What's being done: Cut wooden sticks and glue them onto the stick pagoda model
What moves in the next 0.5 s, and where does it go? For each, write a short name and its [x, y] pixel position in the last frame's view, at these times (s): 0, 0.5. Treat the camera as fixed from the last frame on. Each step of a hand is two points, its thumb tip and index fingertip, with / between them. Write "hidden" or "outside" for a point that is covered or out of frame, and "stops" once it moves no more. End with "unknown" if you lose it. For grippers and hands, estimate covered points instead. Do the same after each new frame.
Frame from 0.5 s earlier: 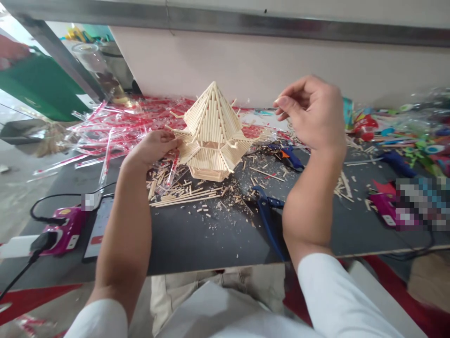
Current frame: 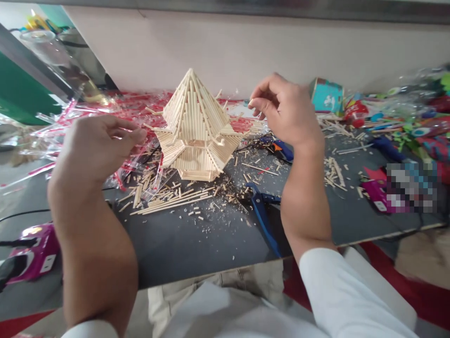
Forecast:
left hand: [145, 139]/[138, 134] [154, 146]/[148, 142]

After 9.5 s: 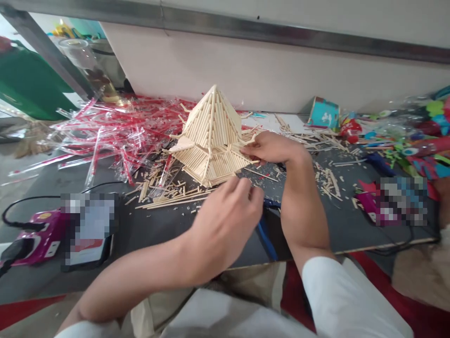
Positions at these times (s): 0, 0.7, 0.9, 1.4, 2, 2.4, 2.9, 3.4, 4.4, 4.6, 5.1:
short wooden stick piece: hidden [254, 139] [252, 139] [249, 137] [249, 137] [250, 137] [249, 137] [249, 137] [290, 119] hidden hidden
left hand: [252, 203]/[247, 203] [243, 187]/[246, 176] [242, 187]/[245, 177] [241, 188]/[244, 177] [243, 188]/[244, 178] [243, 188]/[245, 179] [243, 188]/[244, 179] [242, 187]/[245, 179] [248, 193]/[243, 186] [251, 199]/[243, 194] [181, 169]/[179, 181]
right hand: [238, 152]/[254, 161] [249, 137]/[254, 139] [249, 136]/[254, 139] [250, 134]/[252, 140] [251, 134]/[253, 141] [253, 135]/[251, 141] [251, 135]/[250, 142] [250, 135]/[253, 140] [284, 114]/[295, 114] [292, 121]/[302, 122] [264, 155]/[267, 155]

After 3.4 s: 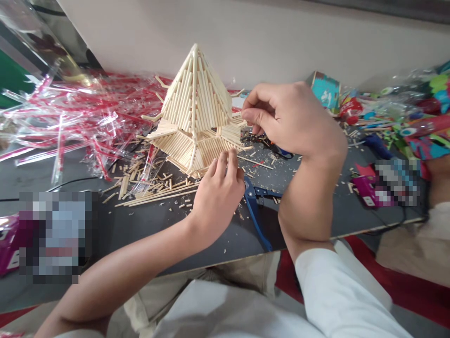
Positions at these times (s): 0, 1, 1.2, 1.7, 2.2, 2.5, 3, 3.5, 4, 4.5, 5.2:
wooden stick pagoda model: [194, 113] [194, 113] [194, 113] [194, 113] [196, 123] [197, 122] [202, 117] [198, 113] [197, 113] [197, 111] [187, 113]
short wooden stick piece: [239, 116] [290, 88] hidden hidden hidden hidden hidden hidden hidden hidden hidden
left hand: [233, 178]/[236, 168] [240, 185]/[235, 176] [242, 192]/[233, 185] [150, 161]/[152, 176] [170, 154]/[173, 162] [176, 150]/[164, 146] [177, 140]/[174, 134] [159, 120]/[159, 122] [176, 166]/[176, 172] [187, 150]/[185, 159] [186, 201]/[188, 204]
right hand: [239, 114]/[244, 121] [283, 79]/[297, 80] [293, 90]/[305, 94] [258, 140]/[262, 140] [249, 151]/[253, 150] [247, 151]/[246, 149] [246, 152]/[246, 151] [248, 152]/[248, 150] [242, 152]/[251, 156] [245, 155]/[241, 153] [255, 197]/[261, 180]

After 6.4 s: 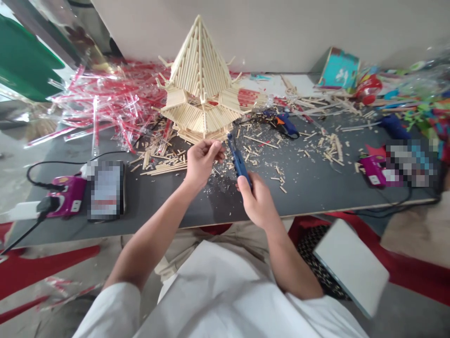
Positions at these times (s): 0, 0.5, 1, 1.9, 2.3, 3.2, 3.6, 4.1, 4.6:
blue-handled cutting pliers: [239, 162] [232, 166] [231, 164] stops
left hand: [223, 140]/[221, 148] [221, 142]/[217, 151] [219, 147]/[218, 151] [218, 146]/[217, 151] [216, 148]/[217, 152] [220, 147]/[219, 154] [221, 148]/[220, 153] [223, 145]/[219, 152] [223, 146]/[221, 151]
right hand: [240, 178]/[237, 179] [232, 181]/[233, 174] [232, 181]/[232, 174] [233, 177]/[228, 175] [229, 177]/[227, 175] [233, 174]/[229, 185] stops

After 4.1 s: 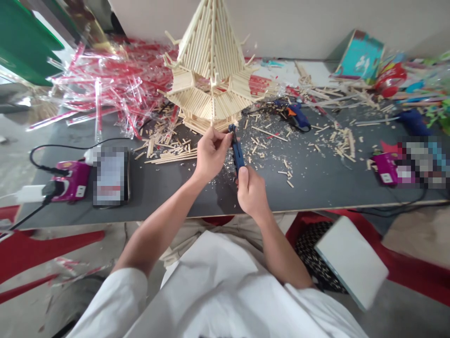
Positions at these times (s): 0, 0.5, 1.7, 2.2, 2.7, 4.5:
blue-handled cutting pliers: [237, 152] [237, 153] [239, 151] [251, 164] [251, 171] [251, 171]
short wooden stick piece: [231, 133] [231, 134] [230, 132] [233, 130] [264, 121] hidden
left hand: [231, 134]/[226, 142] [232, 135]/[228, 141] [227, 133]/[229, 133] [234, 128]/[237, 134] [257, 122]/[264, 127] [221, 129]/[219, 139]
right hand: [242, 167]/[237, 179] [242, 169]/[237, 179] [243, 167]/[239, 176] [248, 176]/[269, 162] [274, 128]/[272, 111] unknown

